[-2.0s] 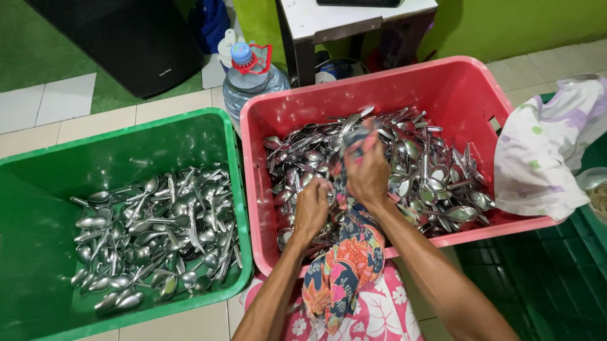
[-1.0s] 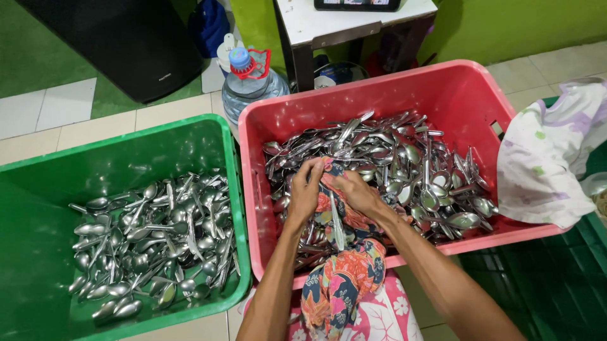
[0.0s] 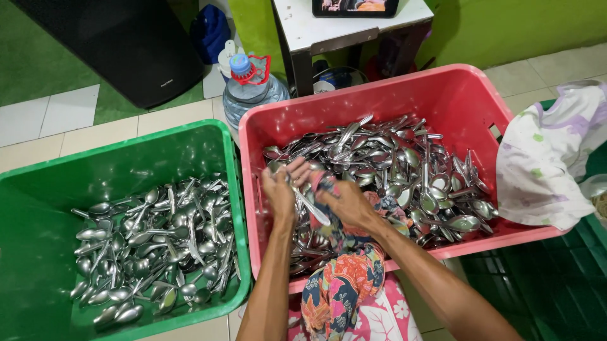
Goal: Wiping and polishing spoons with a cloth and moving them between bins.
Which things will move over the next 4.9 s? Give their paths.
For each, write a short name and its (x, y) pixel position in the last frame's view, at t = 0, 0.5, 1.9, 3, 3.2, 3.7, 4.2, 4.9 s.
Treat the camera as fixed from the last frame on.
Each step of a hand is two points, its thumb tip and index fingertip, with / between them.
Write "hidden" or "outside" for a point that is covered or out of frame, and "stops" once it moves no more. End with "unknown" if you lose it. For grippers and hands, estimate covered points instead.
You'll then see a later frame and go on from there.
metal spoon: (305, 200) (309, 181) (294, 184) (324, 184) (328, 189) (328, 192) (336, 179) (334, 185)
left hand: (285, 167)/(284, 162) (296, 166)/(310, 160) (288, 172)/(285, 186) (320, 193)/(329, 192) (322, 192)/(328, 199) (315, 194)/(328, 199) (323, 194)/(327, 196) (329, 195)/(334, 196)
right hand: (319, 200)/(333, 213) (314, 211)/(319, 202) (327, 192)/(329, 192) (332, 188)/(339, 174) (341, 185)/(350, 166) (348, 168)/(359, 149) (355, 165)/(359, 153) (337, 170)/(340, 175)

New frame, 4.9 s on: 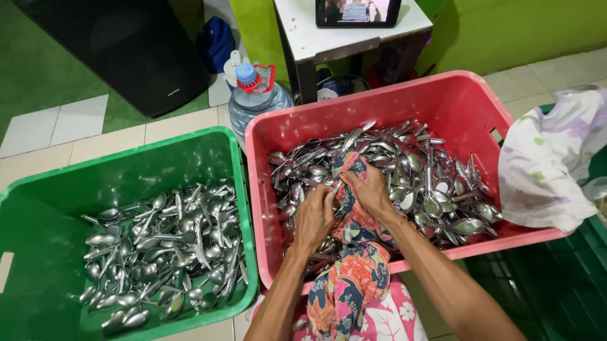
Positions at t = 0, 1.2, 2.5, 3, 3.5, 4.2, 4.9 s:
floral cloth: (355, 254) (352, 260) (353, 255) (358, 251) (367, 229) (369, 225) (364, 242)
metal spoon: (337, 188) (338, 217) hidden hidden hidden hidden hidden
left hand: (332, 197)/(336, 198) (329, 176)/(339, 179) (225, 151)/(192, 136) unknown
right hand: (340, 173)/(342, 177) (325, 192)/(328, 195) (329, 199)/(334, 194) (352, 164)/(359, 166) (379, 145)/(377, 149) (371, 162)/(378, 159) (369, 165)/(375, 161)

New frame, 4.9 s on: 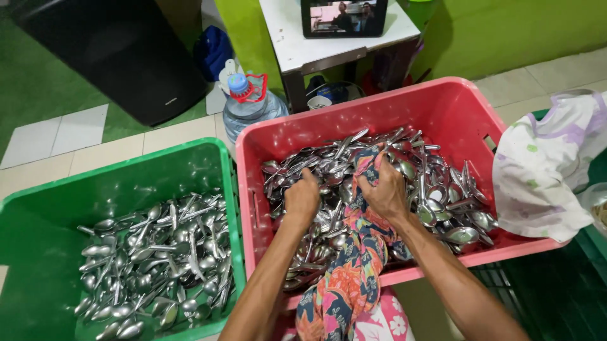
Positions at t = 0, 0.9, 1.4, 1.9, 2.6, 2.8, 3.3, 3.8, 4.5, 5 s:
floral cloth: (356, 254) (341, 272) (345, 267) (341, 274) (340, 275) (342, 275) (342, 270) (341, 265) (348, 258) (337, 251)
metal spoon: hidden (316, 194) (326, 185) (307, 194) (311, 200) (319, 198) (313, 197) (323, 199) (344, 198) hidden
left hand: (310, 185)/(306, 177) (310, 206)/(320, 212) (309, 204)/(319, 214) (304, 212)/(316, 214) (313, 220)/(311, 210) (312, 222)/(316, 216) (304, 201)/(314, 208) (315, 209)/(318, 213) (345, 238)/(343, 227) (323, 210)/(324, 190)
right hand: (359, 176)/(366, 172) (320, 200)/(328, 191) (346, 180)/(358, 168) (322, 199)/(318, 192) (319, 201)/(320, 198) (337, 195)/(333, 187) (330, 194)/(329, 187) (335, 182)/(334, 185) (353, 171)/(350, 177) (356, 166)/(350, 174)

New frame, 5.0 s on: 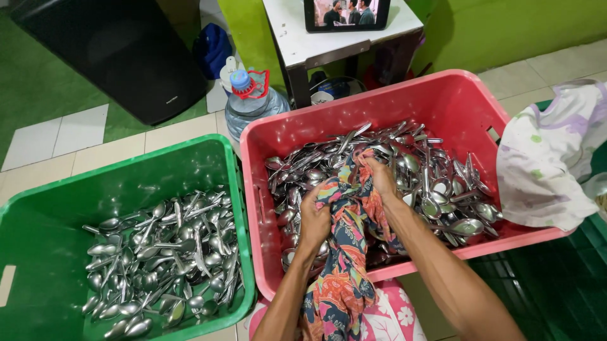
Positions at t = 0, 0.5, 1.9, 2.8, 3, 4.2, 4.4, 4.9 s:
floral cloth: (346, 242) (347, 244) (344, 266) (345, 261) (345, 265) (344, 259) (350, 261) (344, 252)
metal spoon: hidden hidden (330, 190) (332, 194) (350, 222) (322, 196) (327, 198) (316, 190)
left hand: (332, 202)/(332, 182) (333, 203)/(333, 204) (334, 204)/(333, 199) (319, 177)/(323, 175) (320, 177)/(326, 182) (311, 189)/(306, 204) (301, 184)/(300, 204) (310, 201)/(310, 200)
right hand: (362, 158)/(357, 167) (365, 156)/(363, 166) (328, 183)/(337, 176) (324, 194)/(331, 189) (319, 199)/(318, 193) (335, 206)/(333, 202) (355, 192)/(353, 190) (350, 173)/(343, 172)

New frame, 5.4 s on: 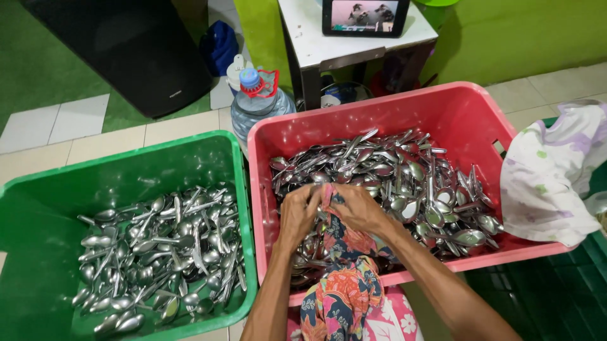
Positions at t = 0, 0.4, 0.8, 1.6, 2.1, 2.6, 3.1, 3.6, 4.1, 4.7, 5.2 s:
floral cloth: (345, 267) (347, 273) (347, 269) (349, 269) (353, 258) (353, 258) (353, 256) (355, 256) (357, 254) (354, 255) (350, 267)
metal spoon: (321, 197) (307, 203) (299, 174) (336, 188) (339, 181) (342, 195) (339, 197) (347, 191) (348, 200) (337, 173) (340, 230)
left hand: (319, 192)/(320, 199) (288, 173)/(298, 185) (305, 178)/(320, 189) (329, 203)/(334, 212) (325, 200)/(333, 213) (340, 204)/(344, 225) (320, 186)/(339, 197) (341, 208)/(343, 203) (340, 208)/(339, 223) (327, 197)/(338, 206) (332, 171)/(351, 165)
right hand: (330, 207)/(324, 194) (327, 222)/(331, 217) (323, 212)/(326, 219) (340, 196)/(343, 186) (370, 167)/(375, 160) (347, 182)/(347, 179) (366, 175)/(359, 192) (365, 171)/(366, 191) (360, 172)/(362, 184) (355, 176)/(351, 186) (326, 192)/(335, 205)

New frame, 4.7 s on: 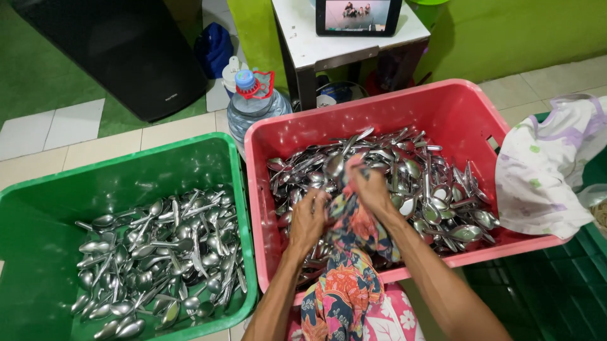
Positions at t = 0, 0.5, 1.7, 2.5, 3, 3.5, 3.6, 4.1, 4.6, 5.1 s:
floral cloth: (349, 254) (345, 265) (343, 270) (345, 266) (345, 267) (348, 256) (342, 265) (347, 263) (344, 266) (363, 238)
metal spoon: (331, 172) (335, 229) (317, 191) (312, 159) (337, 190) (332, 176) (329, 189) (344, 162) (314, 193) hidden
left hand: (321, 196)/(333, 206) (326, 171)/(344, 164) (305, 166)/(315, 186) (318, 174)/(333, 178) (333, 201)/(342, 200) (320, 193)/(328, 195) (330, 196)/(335, 197) (335, 207)/(341, 200) (304, 172)/(317, 177) (236, 155)/(220, 142)
right hand: (349, 175)/(346, 185) (321, 191)/(330, 204) (310, 212)/(320, 217) (324, 205)/(330, 209) (340, 192)/(344, 180) (359, 163)/(367, 164) (326, 179)/(335, 171) (330, 175)/(334, 189) (319, 218)/(329, 228) (373, 157)/(355, 164)

